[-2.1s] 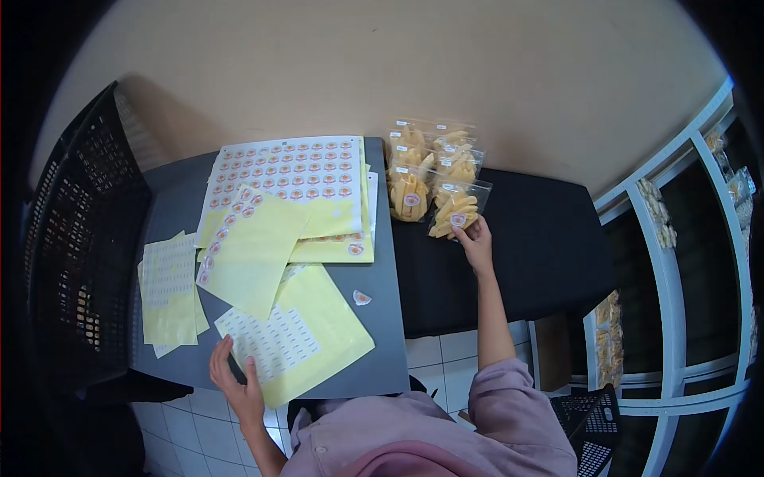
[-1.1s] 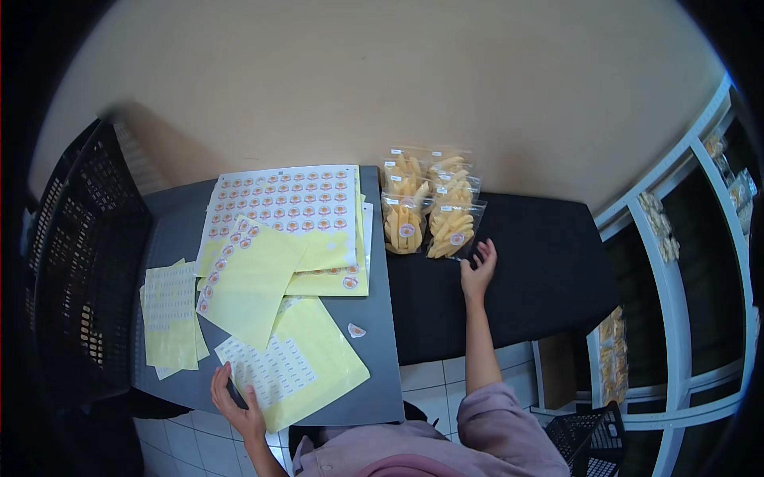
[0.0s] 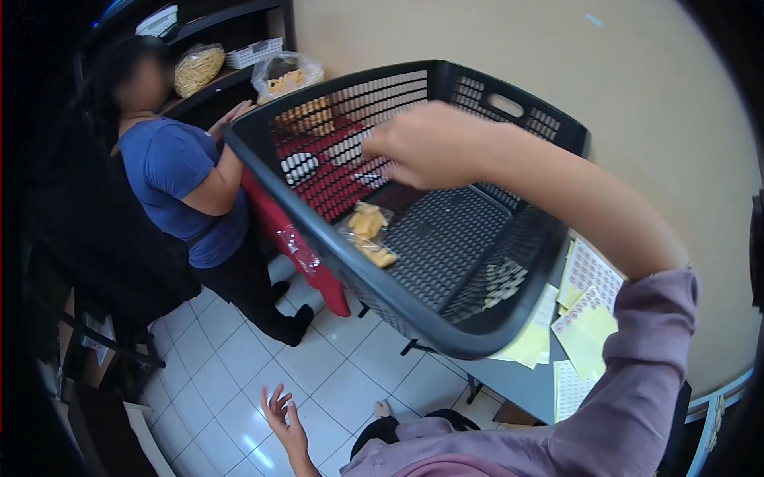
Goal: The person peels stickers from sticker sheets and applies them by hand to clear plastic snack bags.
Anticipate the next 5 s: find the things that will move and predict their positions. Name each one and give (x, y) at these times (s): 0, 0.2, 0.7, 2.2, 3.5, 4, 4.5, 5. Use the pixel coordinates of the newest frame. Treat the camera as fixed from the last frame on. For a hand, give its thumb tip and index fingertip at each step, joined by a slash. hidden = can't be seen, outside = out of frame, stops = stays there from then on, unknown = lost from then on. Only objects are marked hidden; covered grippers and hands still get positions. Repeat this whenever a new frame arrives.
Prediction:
clear bag of yellow snack sticks: (366, 222) (366, 222) (356, 211) (618, 395) (652, 323) (656, 321) (649, 319) (648, 319)
left hand: (290, 405)/(270, 388) (266, 410)/(245, 402) (277, 398)/(250, 387) (607, 397)/(614, 374) (649, 310)/(650, 305) (656, 314)/(656, 285) (647, 311)/(647, 285) (639, 306)/(642, 291)
right hand: (394, 171)/(382, 154) (371, 188)/(361, 175) (385, 224)/(335, 226) (612, 409)/(619, 378) (654, 317)/(656, 308) stops

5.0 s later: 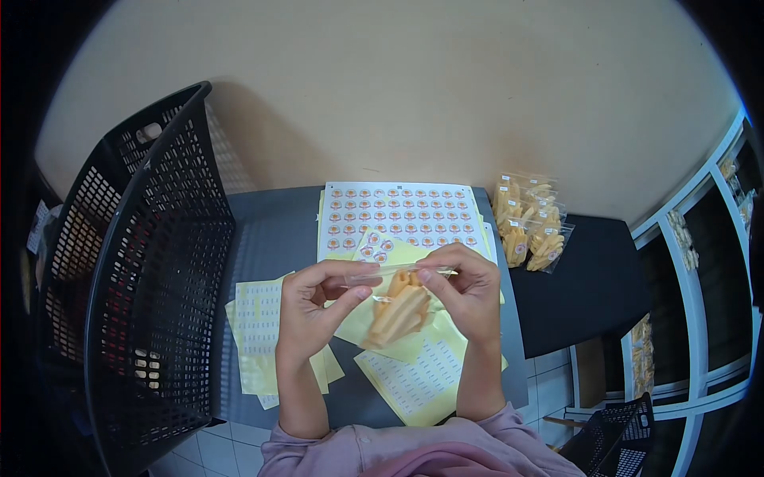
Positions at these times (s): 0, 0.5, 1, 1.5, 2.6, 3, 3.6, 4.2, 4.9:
clear bag of yellow snack sticks: (395, 308) (379, 298) (377, 319) (378, 314) (377, 316) (372, 296) (381, 305) (356, 334) (357, 354)
left hand: (368, 290)/(362, 259) (356, 271)/(356, 273) (370, 287)/(370, 282) (374, 286)/(371, 280) (370, 286)/(368, 280) (335, 267)/(336, 264) (355, 294)/(350, 282) (334, 328)/(331, 321) (351, 343)/(346, 338)
right hand: (420, 274)/(420, 264) (408, 274)/(414, 256) (389, 290)/(393, 285) (388, 287)/(393, 283) (384, 287)/(389, 283) (413, 278)/(418, 265) (407, 279)/(411, 274) (377, 314)/(381, 306) (371, 326)/(372, 320)

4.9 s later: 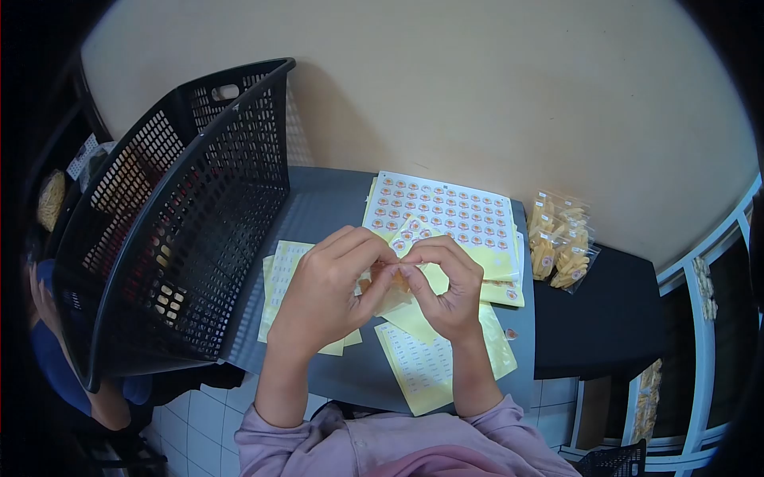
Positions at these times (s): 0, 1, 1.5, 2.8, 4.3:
clear bag of yellow snack sticks: (389, 286) (409, 278) (397, 278) (402, 273) (408, 272)
left hand: (387, 272)/(384, 265) (388, 259)/(378, 248) (387, 263)/(380, 259) (389, 255)/(391, 239) (404, 247)/(400, 224)
right hand: (405, 267)/(408, 260) (432, 245)/(436, 240) (411, 265)/(416, 253) (423, 258)/(428, 252) (426, 250)/(434, 241)

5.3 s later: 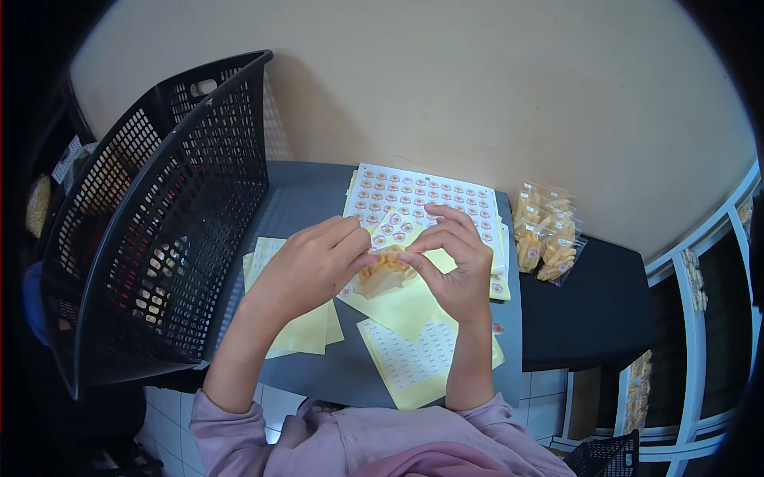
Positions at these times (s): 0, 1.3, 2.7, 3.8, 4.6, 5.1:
clear bag of yellow snack sticks: (384, 274) (416, 328) (392, 280) (402, 281) (425, 286) (424, 290)
left hand: (371, 261)/(352, 252) (382, 342)/(361, 330) (375, 271)/(406, 269) (386, 275)/(407, 268) (425, 309)/(415, 263) (425, 314)/(418, 267)
right hand: (408, 250)/(414, 249) (431, 333)/(449, 328) (442, 335)/(461, 316) (445, 329)/(452, 321) (431, 287)/(436, 286) (417, 280)/(424, 281)

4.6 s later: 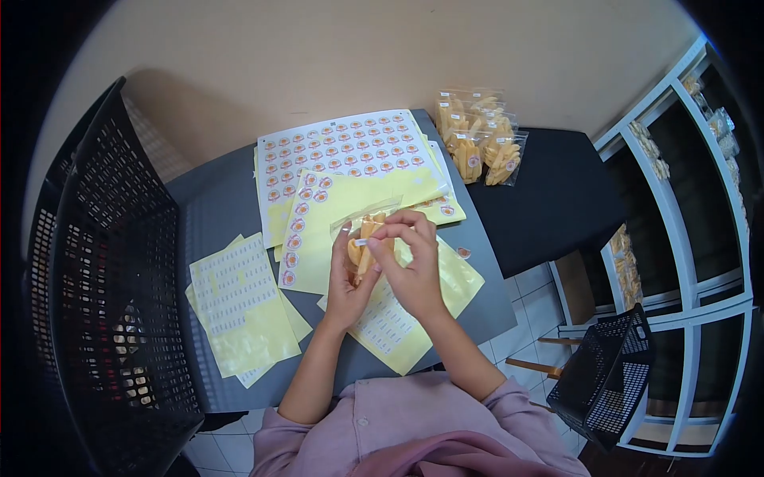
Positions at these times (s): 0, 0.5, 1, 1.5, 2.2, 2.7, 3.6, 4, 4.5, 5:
clear bag of yellow snack sticks: (368, 242) (368, 247) (372, 248) (305, 242) (270, 242) (275, 240) (283, 241) stops
small white label sticker: (362, 242) (346, 238) (350, 239) hidden hidden hidden hidden hidden hidden hidden
round logo sticker: hidden hidden hidden hidden (310, 196) (314, 196) (320, 202) (323, 203) stops
mostly used yellow sheet of round stickers: (325, 233) (325, 233) (325, 233) (325, 233) (299, 246) (299, 244) (296, 246) (290, 246) (283, 247) (278, 249)
left hand: (377, 266)/(346, 222) (379, 272)/(351, 225) (385, 276)/(358, 228) (292, 249)/(302, 218) (252, 252)/(279, 232) (255, 252)/(283, 229) (260, 249)/(286, 215) stops
right hand: (371, 245)/(377, 240) (354, 242)/(362, 239) (363, 238)/(382, 221) (396, 205)/(399, 185) (322, 200)/(313, 193) (322, 196)/(320, 194) (326, 199)/(325, 199) (330, 198)/(327, 197) (334, 197)/(325, 193) (331, 199)/(322, 191)

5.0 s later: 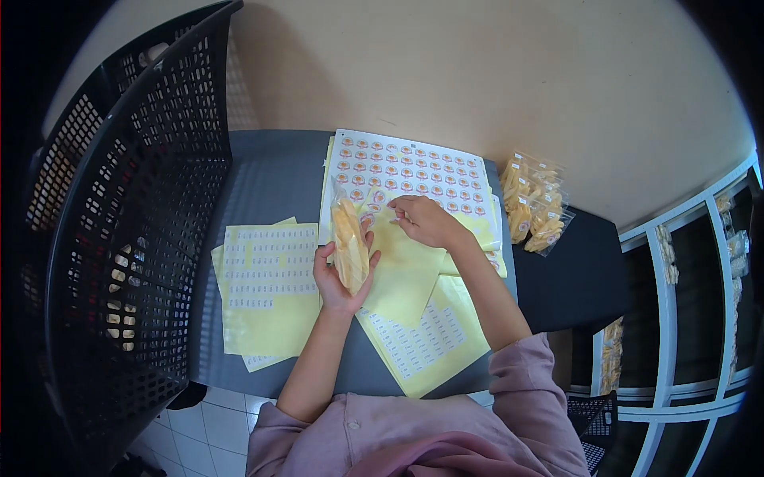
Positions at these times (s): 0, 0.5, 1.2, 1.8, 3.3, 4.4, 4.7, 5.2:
clear bag of yellow snack sticks: (350, 244) (379, 249) (410, 279) (409, 284) (405, 267) (446, 286) (488, 281) (527, 243)
small white label sticker: hidden hidden hidden hidden (390, 248) (430, 267) (476, 249) (522, 225)
round logo sticker: (395, 219) (412, 207) (418, 270) (414, 278) (409, 272) (443, 294) (490, 292) (529, 251)
mostly used yellow sheet of round stickers: (400, 265) (409, 246) stops
left hand: (327, 243)/(352, 218) (362, 252)/(375, 231) (392, 257)/(398, 248) (398, 261)/(406, 254) (397, 265)/(395, 241) (441, 293)/(438, 270) (472, 301)/(453, 253) (374, 324)/(360, 289)
right hand: (402, 219)/(393, 207) (414, 212)/(410, 216) (430, 261)/(432, 258) (423, 269)/(429, 266) (410, 323)/(414, 295) (452, 304)/(484, 261) (486, 309)/(497, 281) (525, 256)/(531, 247)

